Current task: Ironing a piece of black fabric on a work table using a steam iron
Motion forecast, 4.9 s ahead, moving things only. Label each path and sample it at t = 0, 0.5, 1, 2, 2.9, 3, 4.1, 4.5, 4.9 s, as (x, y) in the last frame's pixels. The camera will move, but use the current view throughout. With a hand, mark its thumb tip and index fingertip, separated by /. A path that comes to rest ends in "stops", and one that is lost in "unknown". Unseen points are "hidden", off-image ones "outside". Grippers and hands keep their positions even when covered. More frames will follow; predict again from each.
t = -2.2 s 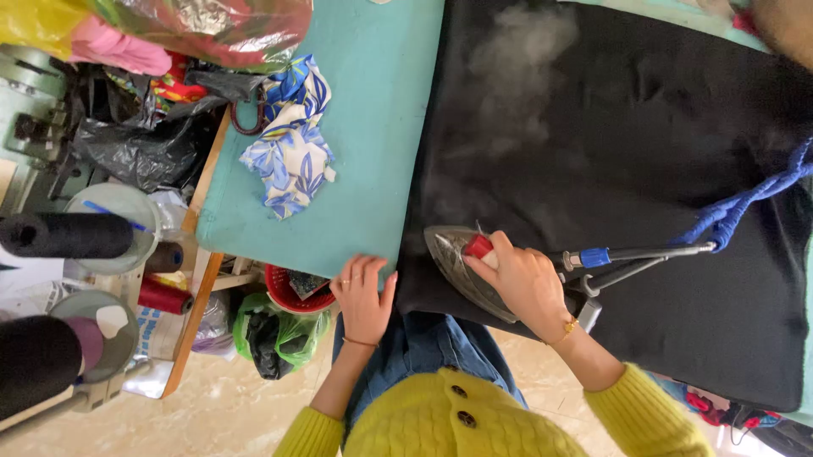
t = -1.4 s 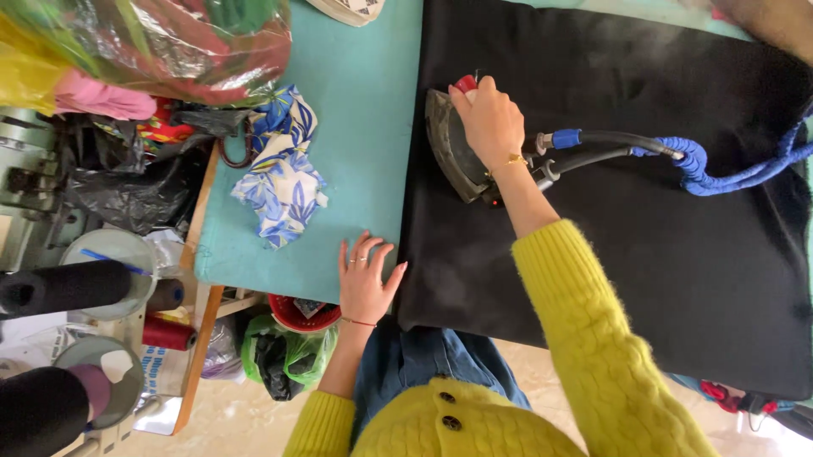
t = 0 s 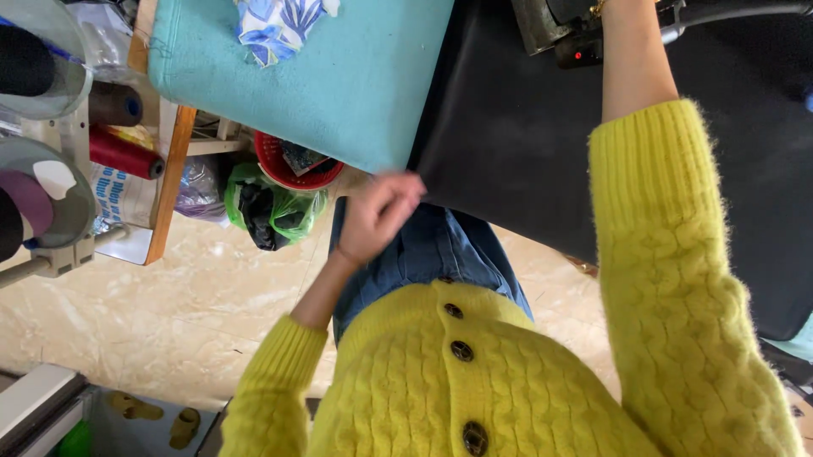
steam iron with red handle and blue hose: hidden hidden outside outside outside outside (585, 155) (608, 159) (606, 169)
left hand: (419, 199)/(422, 194) (467, 243)/(452, 256) (442, 287)/(482, 280) (456, 149)/(449, 128) (429, 123)/(431, 90) (429, 122)/(430, 90) (433, 87)/(428, 62) outside outside

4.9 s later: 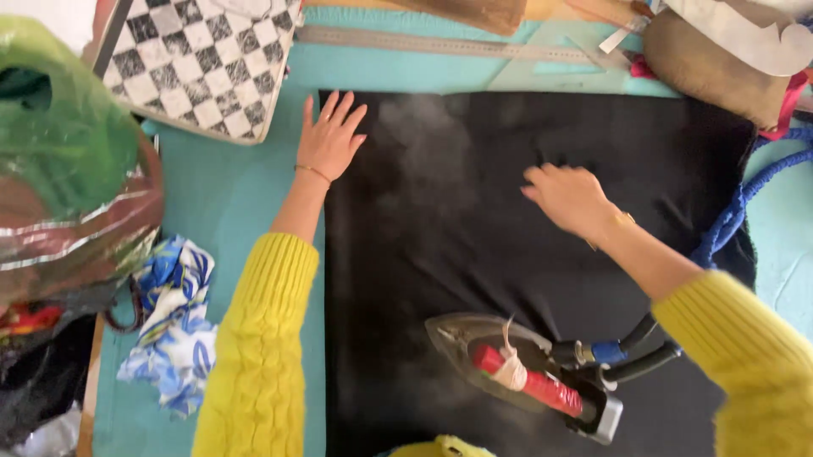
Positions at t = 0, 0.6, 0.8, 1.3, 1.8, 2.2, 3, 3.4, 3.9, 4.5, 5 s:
steam iron with red handle and blue hose: (508, 366) (508, 366) (508, 366) (508, 366) (508, 366) (508, 366) (497, 347) (448, 269) (405, 177) (435, 271) (416, 237)
black fabric piece: (527, 279) (527, 279) (527, 279) (516, 252) (526, 254) stops
left hand: (364, 133)/(362, 105) (411, 160)/(418, 128) (385, 133)/(383, 99) (352, 101)/(341, 89) (380, 124)/(371, 96) (385, 187)/(381, 147) (344, 362)/(311, 320) (343, 365)/(319, 328) stops
right hand: (529, 191)/(534, 180) (496, 76)/(510, 59) (505, 71)/(527, 42) (513, 109)/(529, 101) (485, 114)/(489, 86) (517, 115)/(520, 84) (478, 371)/(484, 329) (412, 266)/(439, 254) (365, 146)/(397, 146) (397, 266)/(426, 257) (372, 222)/(401, 208)

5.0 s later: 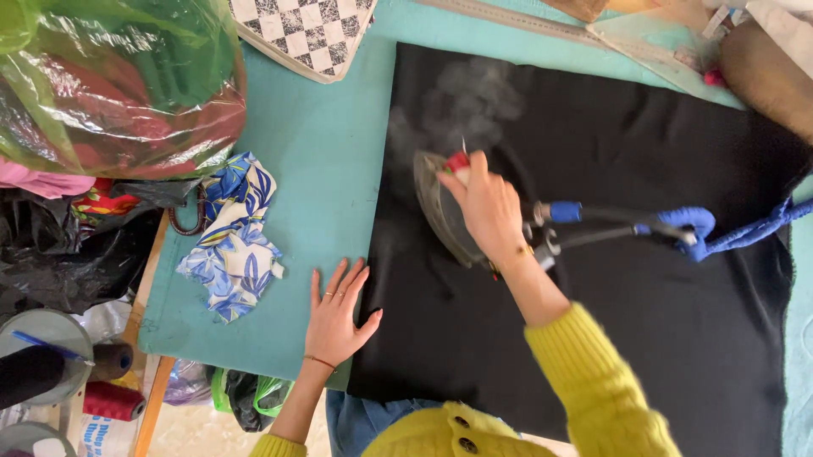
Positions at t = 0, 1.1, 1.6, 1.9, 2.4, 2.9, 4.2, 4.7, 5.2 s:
steam iron with red handle and blue hose: (467, 208) (451, 126) (452, 124) (453, 116) (450, 100) (451, 103) (457, 223) stops
left hand: (381, 309)/(370, 269) (383, 309)/(369, 281) (381, 306)/(369, 280) (381, 306)/(369, 280) (380, 304)/(368, 280) (380, 304)/(375, 271) (377, 303)/(366, 267) (446, 345)/(438, 297) (446, 349)/(450, 306)
right hand: (443, 177)/(471, 170) (431, 73)/(463, 87) (428, 72)/(462, 83) (432, 65)/(463, 73) (430, 45)/(462, 59) (429, 48)/(463, 61) (426, 188)/(455, 188) (430, 191)/(447, 187) (426, 192)/(453, 184)

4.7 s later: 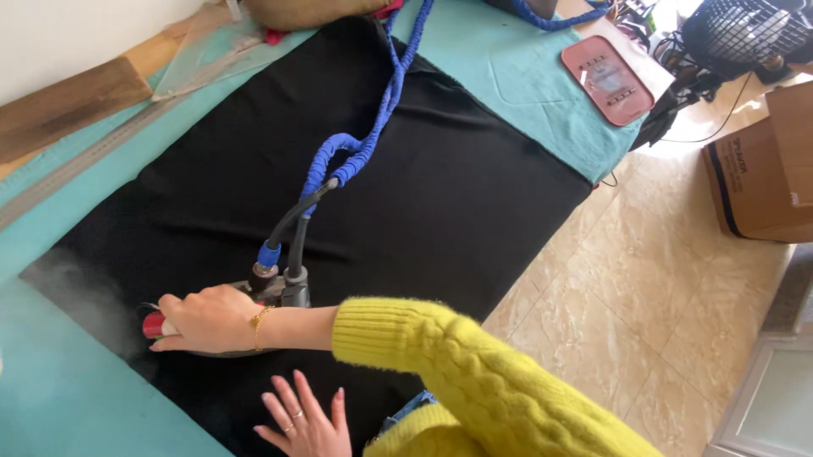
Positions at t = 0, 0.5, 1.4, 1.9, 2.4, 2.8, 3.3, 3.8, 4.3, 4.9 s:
steam iron with red handle and blue hose: (216, 325) (213, 328) (133, 287) (124, 287) (114, 277) (121, 275) (247, 331) (311, 326) (185, 249) (151, 229)
left hand: (340, 392)/(294, 374) (348, 390)/(309, 366) (301, 401)/(246, 401) (300, 402)/(245, 403) (301, 402)/(246, 402) (300, 402)/(245, 403) (306, 401)/(244, 407) (303, 401)/(247, 406) (300, 402)/(242, 407) (297, 403)/(240, 408)
right hand: (153, 349)/(181, 318) (151, 353)/(179, 312) (49, 283)/(91, 259) (40, 285)/(86, 259) (29, 272)/(72, 247) (34, 275)/(76, 246) (209, 342)/(223, 305) (293, 337)/(304, 302) (123, 256)/(159, 223) (77, 228)/(120, 201)

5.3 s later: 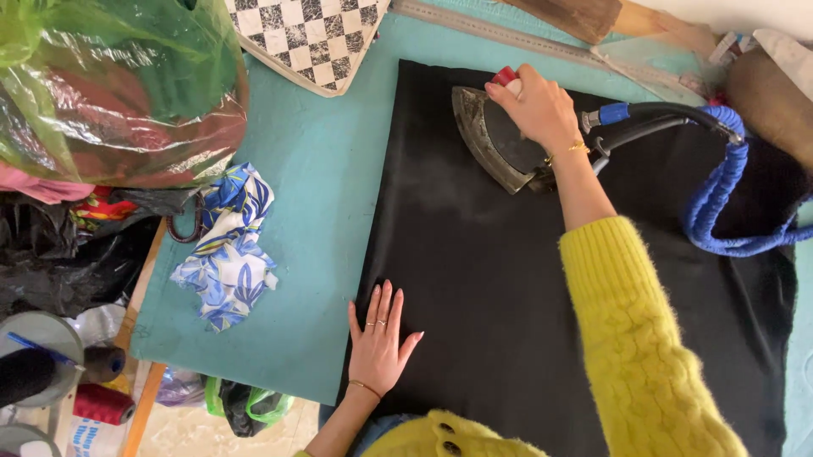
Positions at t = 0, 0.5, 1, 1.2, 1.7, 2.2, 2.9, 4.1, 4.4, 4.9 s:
steam iron with red handle and blue hose: (509, 136) (509, 269) (558, 310) (573, 253) (584, 155) (585, 157) (584, 176) (612, 324) (641, 283) (643, 285)
left hand: (423, 333)/(400, 291) (423, 333)/(403, 294) (433, 337)/(415, 295) (454, 341)/(443, 296) (456, 341)/(446, 295) (456, 341)/(444, 295) (436, 342)/(422, 301) (438, 348)/(425, 306) (440, 348)/(427, 311) (519, 370)/(495, 336)
right hand: (489, 86)/(521, 98) (491, 248)/(518, 243) (542, 299)/(571, 286) (551, 232)/(589, 223) (564, 117)/(603, 123) (563, 119)/(609, 115) (562, 137)/(596, 145) (588, 296)/(637, 315) (614, 254)/(665, 261) (616, 263)/(655, 250)

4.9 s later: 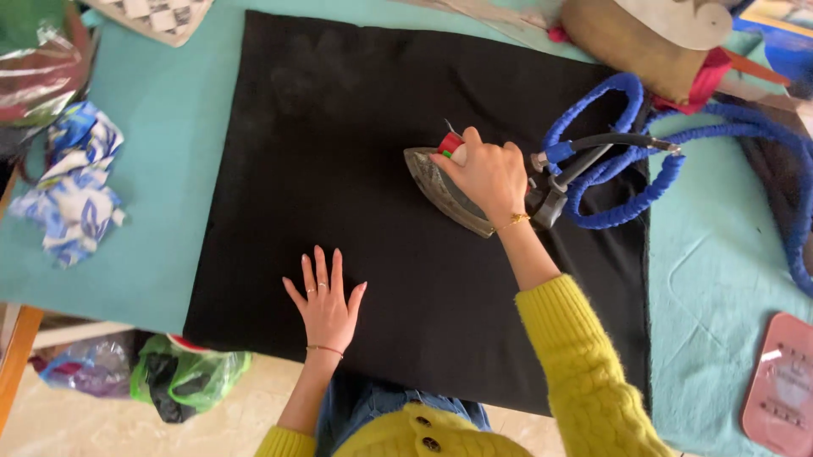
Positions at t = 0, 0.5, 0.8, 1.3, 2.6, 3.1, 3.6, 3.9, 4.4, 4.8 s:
steam iron with red handle and blue hose: (464, 185) (447, 243) (440, 261) (440, 136) (432, 181) (459, 288) (539, 342) (710, 387) outside outside
left hand: (365, 284)/(338, 251) (362, 284)/(331, 251) (362, 283)/(332, 249) (360, 281)/(330, 247) (356, 284)/(326, 252) (359, 287)/(332, 252) (360, 285)/(331, 254) (365, 285)/(333, 254) (354, 282)/(328, 257) (224, 295)/(179, 291)
right hand: (434, 165)/(469, 150) (424, 227)/(456, 214) (427, 259)/(455, 244) (421, 118)/(460, 112) (440, 159)/(444, 146) (463, 281)/(461, 261) (535, 321)/(539, 322) (735, 374)/(723, 357) outside (651, 350)/(672, 335)

